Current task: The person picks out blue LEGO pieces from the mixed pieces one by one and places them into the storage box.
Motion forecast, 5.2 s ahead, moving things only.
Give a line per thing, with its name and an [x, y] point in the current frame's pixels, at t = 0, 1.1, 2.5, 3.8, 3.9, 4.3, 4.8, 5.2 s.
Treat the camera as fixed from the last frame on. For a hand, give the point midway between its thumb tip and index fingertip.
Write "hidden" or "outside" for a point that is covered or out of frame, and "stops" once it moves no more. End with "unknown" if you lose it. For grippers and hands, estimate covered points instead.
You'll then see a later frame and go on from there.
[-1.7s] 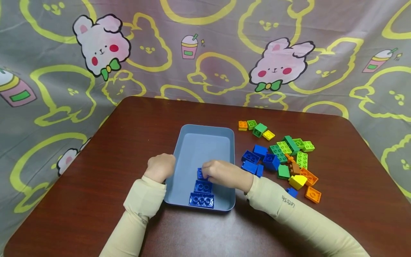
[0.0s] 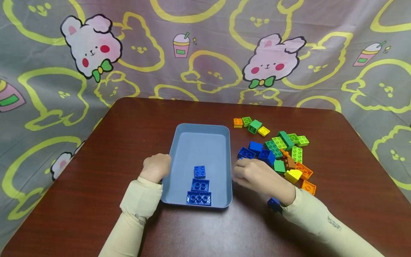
small blue brick: [274, 204] [274, 204] [274, 200] [264, 189] [263, 188] [259, 183] [252, 179] [243, 174]
right hand: [234, 180] [256, 193] [272, 206] [262, 192] [261, 192] [257, 188] [249, 185] [240, 179]

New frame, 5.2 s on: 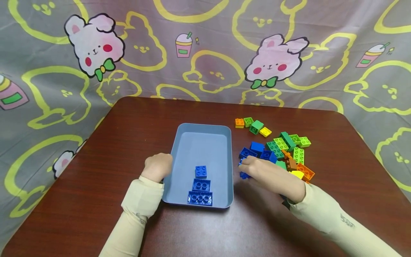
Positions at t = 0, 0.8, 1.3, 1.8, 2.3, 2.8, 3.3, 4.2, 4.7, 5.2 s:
small blue brick: [245, 174] [233, 172] [227, 169] [224, 166] [218, 164] [213, 160] [210, 161] [202, 161] [201, 164] [200, 165]
right hand: [242, 179] [230, 177] [225, 174] [221, 171] [216, 169] [210, 164] [206, 164] [198, 163] [196, 164] [196, 166]

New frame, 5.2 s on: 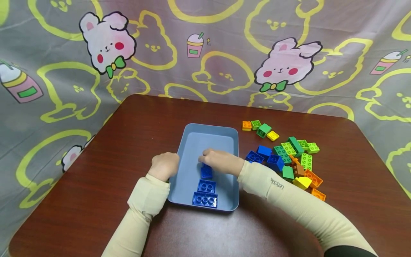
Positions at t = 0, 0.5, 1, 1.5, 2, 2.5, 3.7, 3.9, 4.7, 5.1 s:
right hand: [202, 166] [206, 162] [213, 164] [225, 163] [238, 165] [247, 169] [251, 171] [251, 170] [250, 170] [254, 165]

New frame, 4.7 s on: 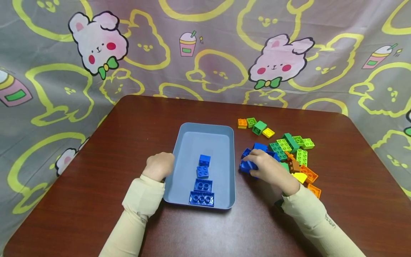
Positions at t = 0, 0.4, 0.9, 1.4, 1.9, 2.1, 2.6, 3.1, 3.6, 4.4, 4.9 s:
blue rectangular brick: [248, 166] [250, 162] [243, 158] [237, 155] [232, 152] [229, 150] [222, 150] [215, 150] [209, 151] [206, 151] [204, 151]
right hand: [246, 168] [250, 163] [240, 158] [235, 157] [231, 154] [228, 152] [221, 152] [214, 151] [208, 152] [205, 153] [204, 153]

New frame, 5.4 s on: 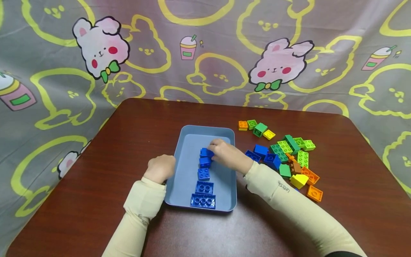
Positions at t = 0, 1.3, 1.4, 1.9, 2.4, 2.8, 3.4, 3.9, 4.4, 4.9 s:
thin blue brick: [258, 178] [258, 178] [258, 178] [258, 178] [258, 178] [258, 179] [256, 178] [256, 176] [256, 172] [248, 163]
right hand: [209, 154] [240, 164] [243, 165] [255, 173] [256, 177] [257, 178] [256, 180] [256, 179] [255, 174] [247, 165]

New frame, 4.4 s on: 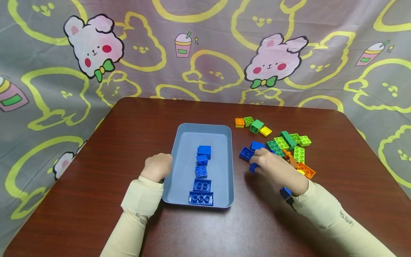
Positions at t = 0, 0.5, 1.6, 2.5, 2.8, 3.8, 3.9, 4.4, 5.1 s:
thin blue brick: [254, 166] [246, 157] [227, 148] [215, 141] [209, 137] [202, 141] [202, 141] stops
right hand: [253, 169] [245, 160] [226, 149] [214, 142] [209, 137] [202, 140] stops

